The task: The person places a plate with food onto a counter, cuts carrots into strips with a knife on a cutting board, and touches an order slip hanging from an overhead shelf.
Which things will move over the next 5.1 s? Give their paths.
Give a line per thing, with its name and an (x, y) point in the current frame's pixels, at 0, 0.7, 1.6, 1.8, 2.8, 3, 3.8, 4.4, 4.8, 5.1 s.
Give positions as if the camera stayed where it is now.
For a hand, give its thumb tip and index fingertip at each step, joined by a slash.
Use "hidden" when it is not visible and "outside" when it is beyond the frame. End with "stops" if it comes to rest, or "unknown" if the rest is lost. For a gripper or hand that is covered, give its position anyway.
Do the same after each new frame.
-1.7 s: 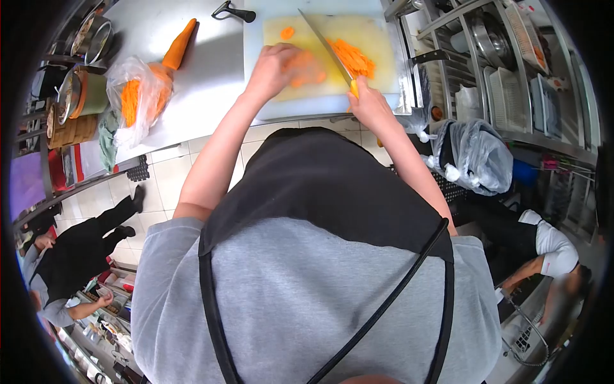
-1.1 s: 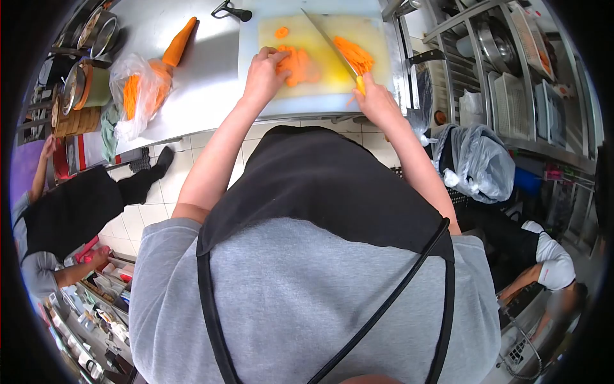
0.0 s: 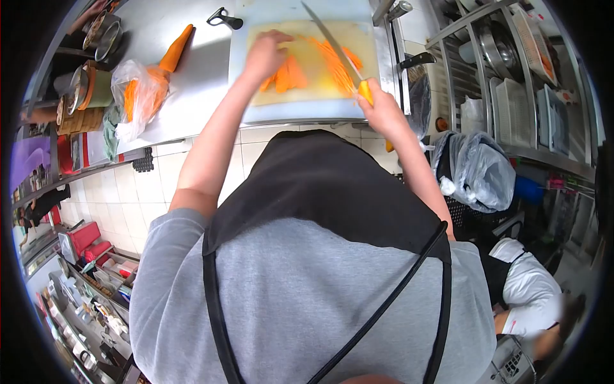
yellow-handled knife: (342, 54) (337, 71) (335, 70) (336, 70) (338, 69) (338, 69) (325, 71) (328, 70) (323, 65) (322, 67)
bunch of carrot slices: (286, 75) (282, 75) (288, 83) (283, 83) (283, 81) (283, 80) (271, 74) stops
left hand: (284, 49)/(289, 40) (273, 75)/(265, 56) (293, 79)/(303, 69) (294, 75)/(302, 74) (301, 78)/(305, 80) (307, 75)/(311, 77) (312, 80)/(316, 70) (319, 81)/(323, 74) stops
right hand: (358, 97)/(368, 90) (356, 109)/(364, 105) (353, 109)/(365, 105) (354, 111)/(365, 104) (356, 110)/(364, 105) (355, 110)/(364, 105) (342, 113)/(354, 104) (348, 115)/(358, 109) (342, 109)/(353, 104) (339, 107)/(351, 100)

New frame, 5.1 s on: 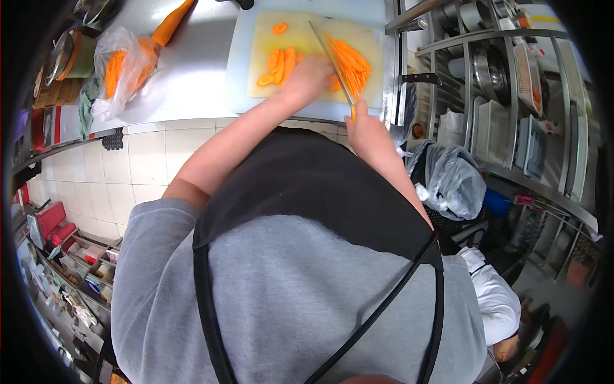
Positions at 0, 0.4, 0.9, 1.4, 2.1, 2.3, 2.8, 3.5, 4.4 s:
yellow-handled knife: (336, 70) (333, 63) (332, 68) (332, 68) (324, 51) (329, 65) (324, 53) stops
right hand: (346, 113)/(358, 108) (343, 107)/(355, 101) (343, 113)/(354, 108) (341, 114)/(353, 110) (337, 94)/(345, 89) (340, 108)/(351, 103) (336, 96)/(344, 91) stops

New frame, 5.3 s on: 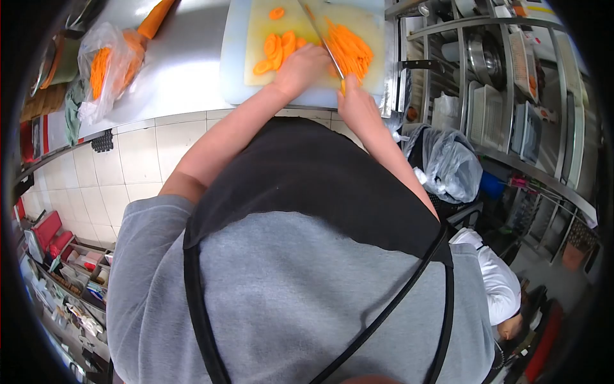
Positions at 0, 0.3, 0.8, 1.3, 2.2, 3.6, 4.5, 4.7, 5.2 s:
yellow-handled knife: (326, 46) (330, 53) (327, 50) (329, 44) (329, 51) (340, 47) (336, 57) (348, 54) (344, 58)
left hand: (324, 65)/(327, 61) (324, 66)/(327, 62) (325, 65)/(327, 63) (321, 60)/(324, 55) (323, 64)/(324, 60) (342, 56)/(336, 22) outside outside (292, 52)/(302, 39)
right hand: (339, 94)/(350, 88) (342, 99)/(354, 93) (343, 97)/(350, 93) (343, 89)/(354, 84) (340, 98)/(352, 92) (367, 89)/(372, 81) (347, 100)/(357, 95) (356, 97)/(362, 91) (352, 102)/(359, 100)

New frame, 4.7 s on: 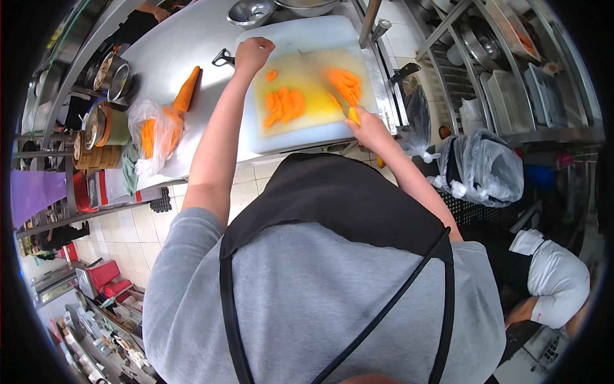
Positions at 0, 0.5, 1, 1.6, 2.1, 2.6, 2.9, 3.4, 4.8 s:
yellow-handled knife: (330, 89) (328, 93) (329, 92) (326, 79) (330, 70) (319, 93) (318, 90) (315, 91) (303, 82)
small stack of carrot slices: hidden hidden hidden (320, 95) (311, 89) (312, 105) (317, 104) stops
left hand: (273, 46)/(270, 45) (291, 102)/(296, 89) (292, 107)/(297, 93) (315, 93)/(310, 83) (310, 87)/(305, 74) (300, 109)/(304, 102) (309, 109)/(313, 103) (313, 107)/(318, 105) (312, 105)/(314, 103)
right hand: (348, 122)/(355, 116) (346, 127)/(353, 124) (345, 126)/(353, 122) (345, 117)/(355, 111) (348, 112)/(357, 104) (342, 129)/(349, 120) (343, 128)/(349, 118) (338, 129)/(347, 121) (327, 116)/(336, 108)

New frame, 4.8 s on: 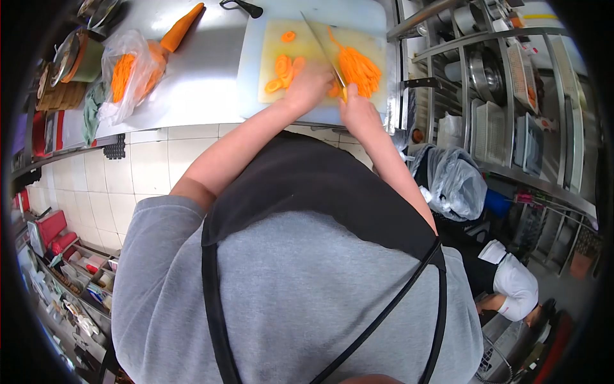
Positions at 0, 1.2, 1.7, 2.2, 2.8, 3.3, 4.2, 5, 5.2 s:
yellow-handled knife: (327, 58) (322, 55) (322, 53) (321, 56) (327, 63) (328, 68) (326, 71) (323, 66) (320, 62)
right hand: (341, 101)/(352, 96) (336, 102)/(347, 96) (337, 97)/(347, 92) (336, 99)/(346, 92) (341, 108)/(352, 101) (342, 112)/(353, 106) (341, 116)/(352, 110) (338, 109)/(349, 101) (336, 109)/(346, 103)

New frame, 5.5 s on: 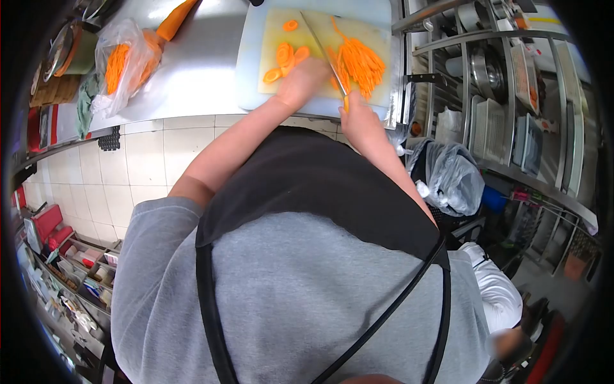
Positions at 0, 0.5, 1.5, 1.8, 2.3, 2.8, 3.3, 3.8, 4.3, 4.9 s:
yellow-handled knife: (328, 60) (326, 59) (340, 62) (333, 49) (334, 46) (368, 37) (378, 47) (354, 54) (338, 57) (349, 69)
pile of carrot strips: (362, 64) (362, 64) (362, 64) (362, 64) (362, 64) (365, 71) (371, 80) (366, 72) (372, 71) (367, 65)
left hand: (325, 77)/(327, 74) (325, 78)/(328, 74) (333, 79)/(338, 76) (334, 79)/(338, 76) (342, 76)/(344, 72) (341, 111)/(355, 109) (355, 82)/(368, 72) (363, 61)/(358, 29) (379, 54)/(380, 38) (289, 23)/(287, 14)
right hand: (341, 105)/(352, 98) (340, 106)/(350, 98) (351, 107)/(363, 101) (348, 95)/(355, 90) (348, 88)/(359, 81) (380, 80)/(392, 70) (392, 93)/(406, 85) (382, 93)/(394, 81) (360, 99)/(373, 89) (356, 110)/(364, 104)

